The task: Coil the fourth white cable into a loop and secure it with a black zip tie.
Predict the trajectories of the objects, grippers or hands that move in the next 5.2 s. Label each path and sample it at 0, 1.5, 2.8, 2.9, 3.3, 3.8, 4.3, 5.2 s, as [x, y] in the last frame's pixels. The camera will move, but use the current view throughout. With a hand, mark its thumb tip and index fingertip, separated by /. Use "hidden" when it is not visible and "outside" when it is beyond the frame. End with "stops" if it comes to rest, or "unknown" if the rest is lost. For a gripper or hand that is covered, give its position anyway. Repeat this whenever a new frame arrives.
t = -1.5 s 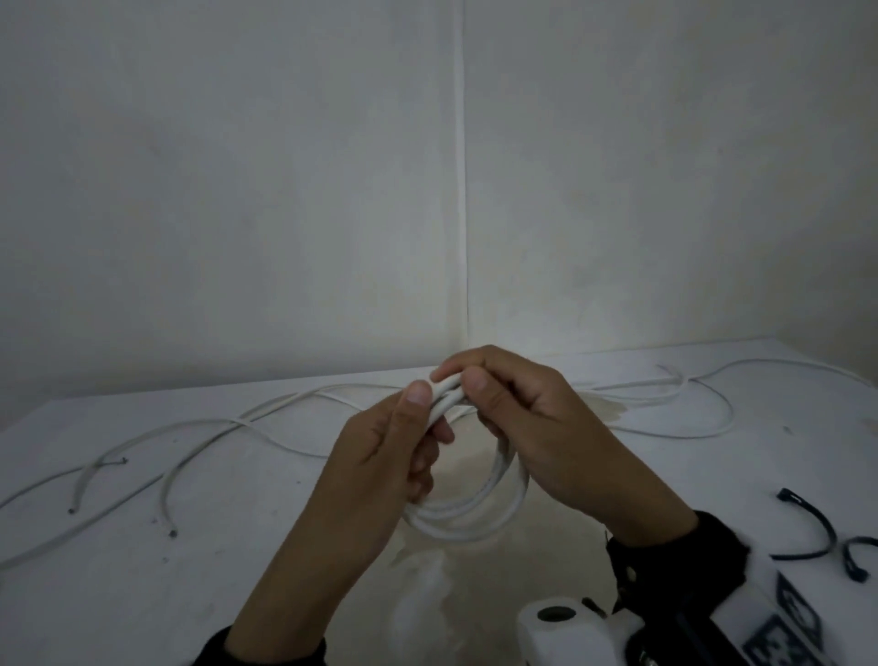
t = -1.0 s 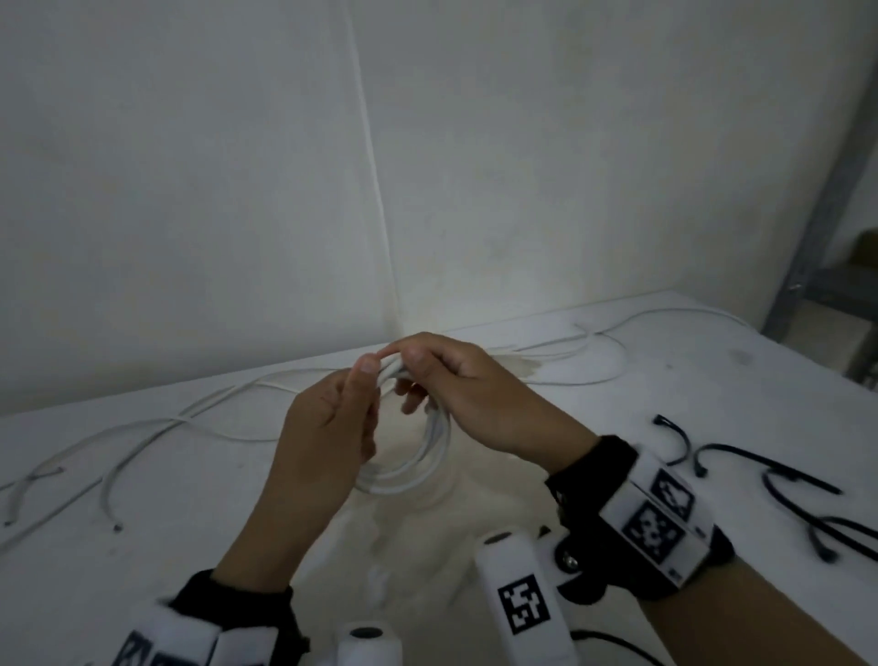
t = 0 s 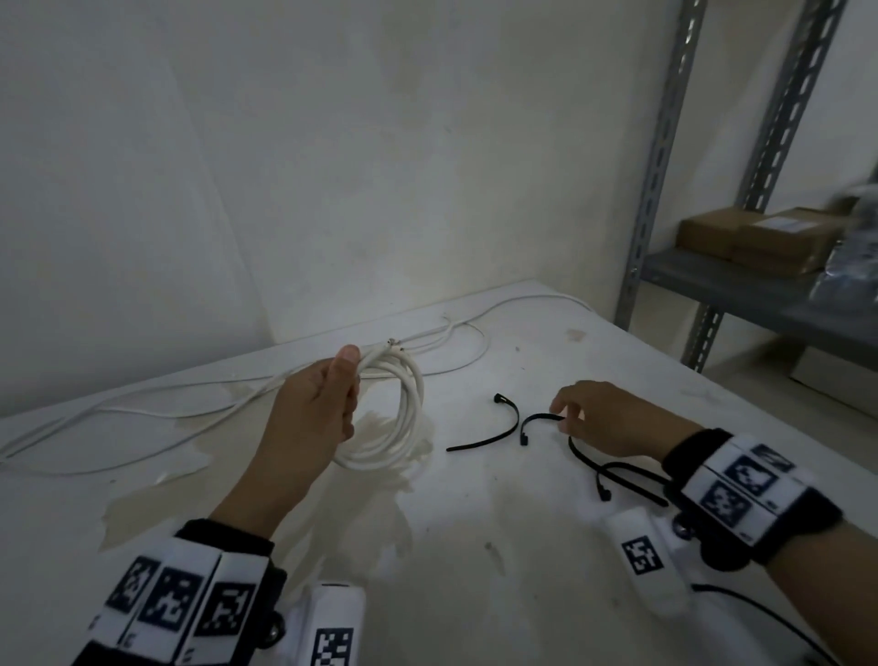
white cable (fourth): [381, 409] [118, 497] [146, 502] [139, 507] [147, 504] [159, 501] [148, 487] [162, 536]
black zip tie: [568, 427] [270, 429] [232, 418] [231, 422] [236, 422] [241, 420] [223, 400] [277, 444]
left hand: [349, 342]/[351, 394] [51, 432]/[97, 481] [60, 421]/[142, 428] [59, 421]/[137, 434] [75, 423]/[147, 426] [83, 424]/[155, 425] [83, 414]/[140, 407] [145, 443]/[158, 465]
right hand: [555, 418]/[549, 410] [182, 471]/[192, 447] [80, 474]/[58, 523] [70, 470]/[73, 531] [97, 462]/[118, 513] [116, 455]/[142, 505] [101, 452]/[98, 487] [125, 420]/[129, 443]

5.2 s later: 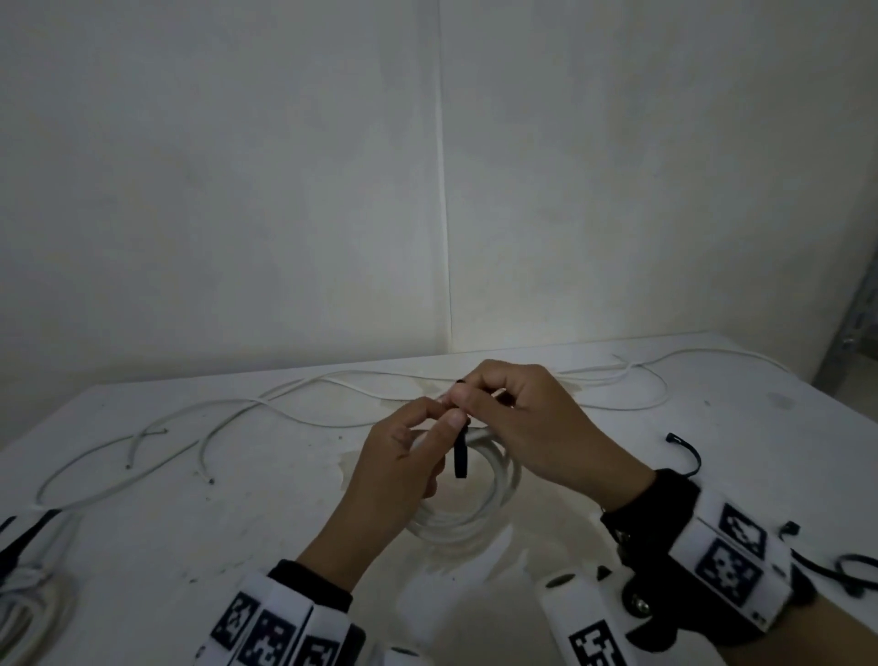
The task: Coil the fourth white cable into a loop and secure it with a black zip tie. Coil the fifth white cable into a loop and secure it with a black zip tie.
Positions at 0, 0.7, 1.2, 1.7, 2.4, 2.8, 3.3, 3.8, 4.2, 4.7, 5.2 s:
white cable (fourth): [464, 485] [454, 487] [448, 484] [404, 446] [378, 458] [333, 449] [271, 473] [140, 549] [46, 621] [18, 613] [18, 613]
black zip tie: [461, 439] [464, 369] [456, 361] [375, 386] [346, 395] [321, 385] [267, 411] [153, 485] [63, 557] stops
left hand: [455, 408]/[464, 428] [457, 404]/[454, 438] [452, 405]/[453, 434] [353, 384]/[394, 408] [335, 396]/[368, 434] [292, 413]/[333, 422] [235, 442]/[254, 410] [112, 518]/[138, 493] [17, 587]/[45, 604] [55, 509]/[57, 488] [254, 425]/[258, 409]
right hand: [449, 387]/[442, 406] [448, 360]/[461, 381] [445, 346]/[450, 370] [435, 393]/[416, 376] [391, 398]/[365, 397] [364, 386]/[338, 372] [326, 411]/[319, 380] [259, 454]/[267, 439] [294, 465]/[317, 454] [326, 461]/[347, 435] [322, 452]/[333, 417]

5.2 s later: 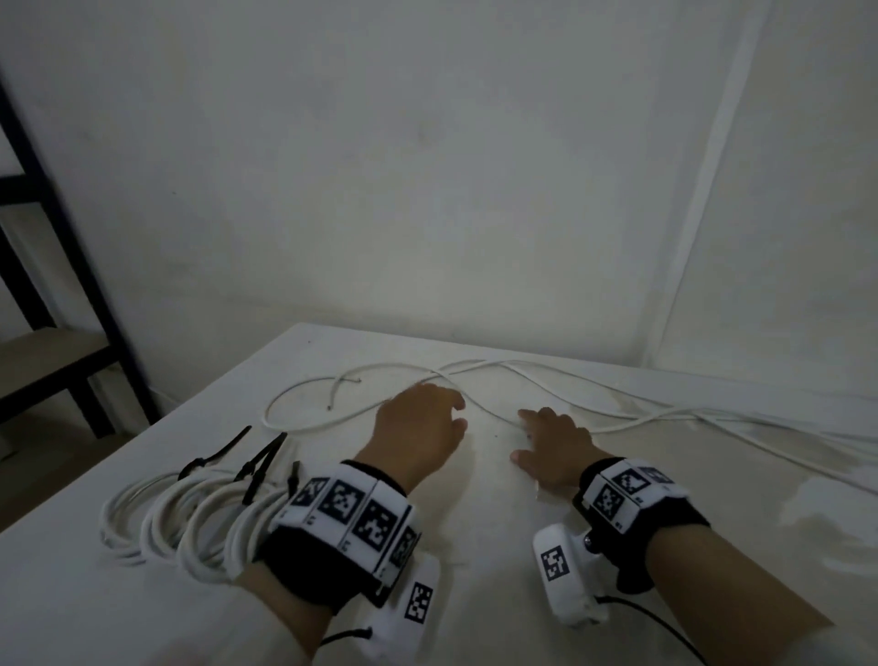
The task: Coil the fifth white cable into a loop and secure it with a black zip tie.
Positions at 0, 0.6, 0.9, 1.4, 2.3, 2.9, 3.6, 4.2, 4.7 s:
white cable (fifth): [597, 431] [660, 394] [619, 377] [670, 377] [802, 361] [780, 445] hidden hidden hidden
left hand: [468, 409]/[465, 390] [519, 396]/[510, 401] [483, 372]/[473, 378] [408, 360]/[409, 353] [453, 319]/[465, 351] [494, 292]/[523, 319] [601, 367]/[622, 417] [633, 350]/[657, 394] [631, 351]/[641, 401]
right hand: [510, 450]/[520, 412] [544, 398]/[544, 401] [596, 385]/[597, 394] [647, 397]/[639, 407] [721, 378]/[696, 366] [671, 475]/[658, 448] [632, 374]/[618, 386] [677, 356]/[657, 383] [681, 370]/[665, 384]

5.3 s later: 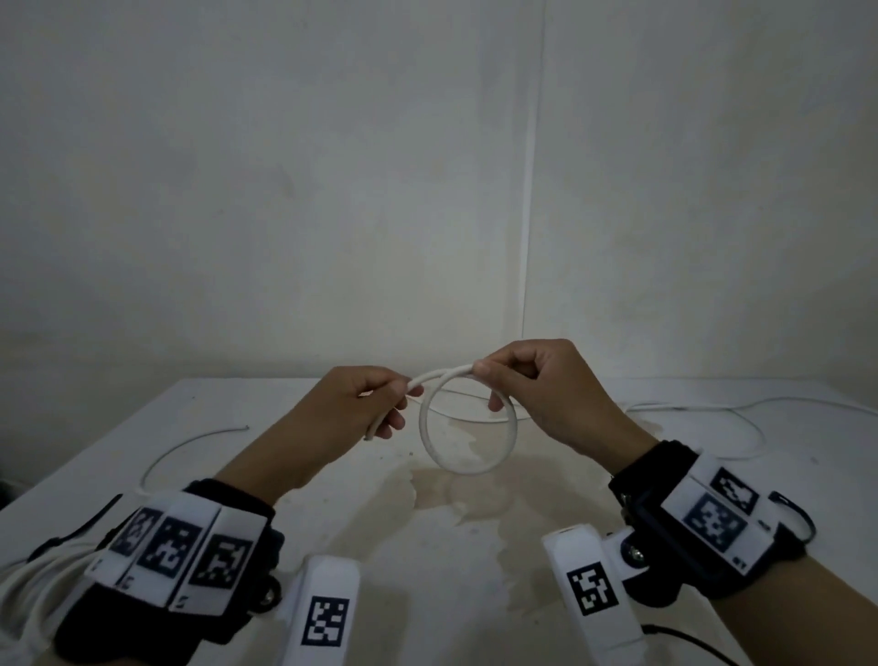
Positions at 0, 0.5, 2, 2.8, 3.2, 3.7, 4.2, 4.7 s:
white cable (fifth): [466, 422] [467, 427] [472, 417] [385, 389] [380, 396] [430, 414] [450, 452] [468, 455]
left hand: [399, 375]/[425, 391] [448, 420]/[431, 416] [437, 381]/[453, 414] [347, 365]/[338, 388] [346, 360]/[347, 389] [412, 389]/[420, 426] [443, 403]/[440, 441] [457, 395]/[450, 437]
right hand: [471, 361]/[472, 379] [474, 364]/[471, 378] [494, 372]/[503, 382] [576, 353]/[573, 358] [489, 448]/[480, 444] [426, 439]/[421, 442] [449, 399]/[442, 399] [460, 385]/[464, 413]

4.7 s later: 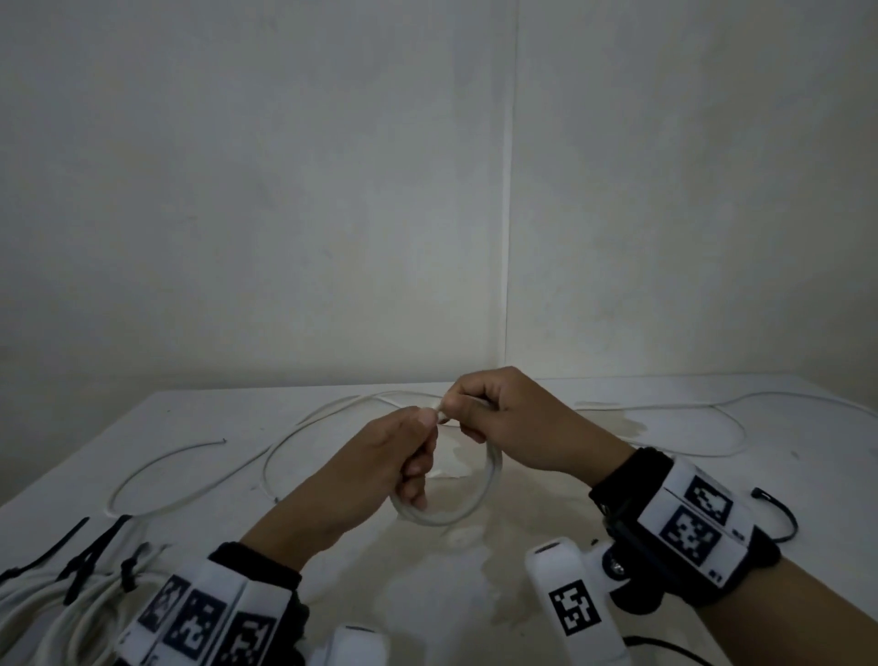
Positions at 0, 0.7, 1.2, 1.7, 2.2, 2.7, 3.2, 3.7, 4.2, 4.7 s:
white cable (fifth): [446, 467] [355, 403] [322, 380] [401, 416] [434, 440] [443, 476] [448, 450] [458, 478] [466, 471] [470, 495]
left hand: [434, 405]/[426, 450] [307, 352]/[310, 391] [275, 339]/[283, 370] [381, 371]/[395, 408] [423, 393]/[429, 442] [424, 406]/[421, 457] [413, 384]/[399, 437] [409, 418]/[442, 463] [436, 390]/[442, 448] [453, 398]/[445, 466]
right hand: [437, 395]/[440, 424] [496, 396]/[475, 386] [436, 485]/[425, 467] [404, 476]/[405, 476] [427, 424]/[434, 425] [478, 372]/[475, 384] [443, 395]/[451, 416] [445, 441]/[459, 416] [468, 413]/[449, 400] [459, 409]/[463, 423]

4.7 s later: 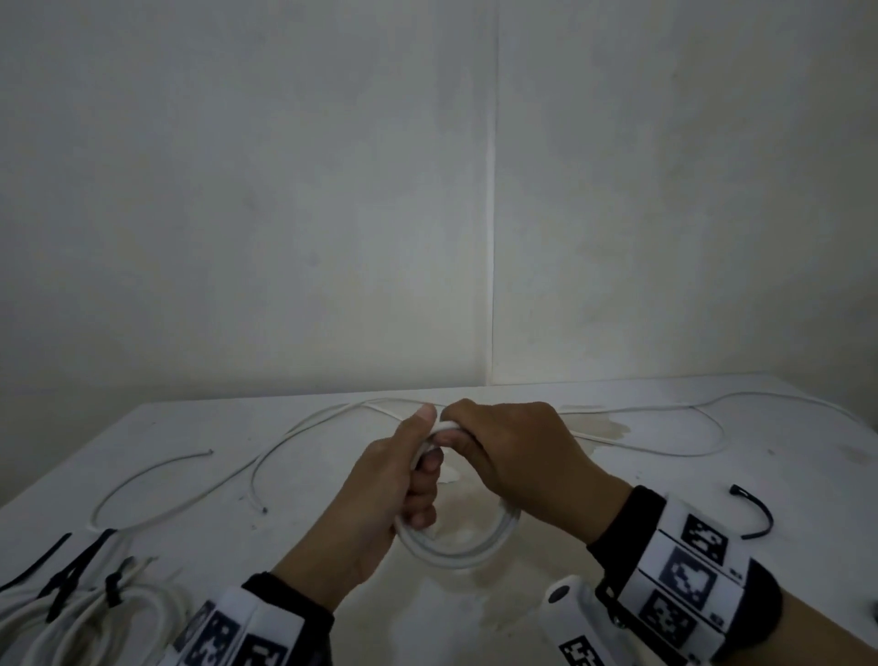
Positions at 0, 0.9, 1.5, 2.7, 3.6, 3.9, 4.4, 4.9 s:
white cable (fifth): [456, 497] [445, 489] [439, 476] [458, 489] [507, 487] [491, 462] [472, 442] [480, 471]
left hand: [438, 403]/[431, 470] [422, 404]/[407, 461] [399, 397]/[395, 453] [415, 414]/[430, 450] [473, 398]/[497, 454] [433, 384]/[464, 433] [411, 405]/[451, 435] [464, 399]/[465, 449]
right hand: [443, 413]/[449, 427] [472, 394]/[468, 407] [443, 430]/[444, 443] [453, 412]/[452, 449] [511, 389]/[502, 426] [523, 400]/[491, 418] [515, 404]/[491, 424] [499, 408]/[487, 437]

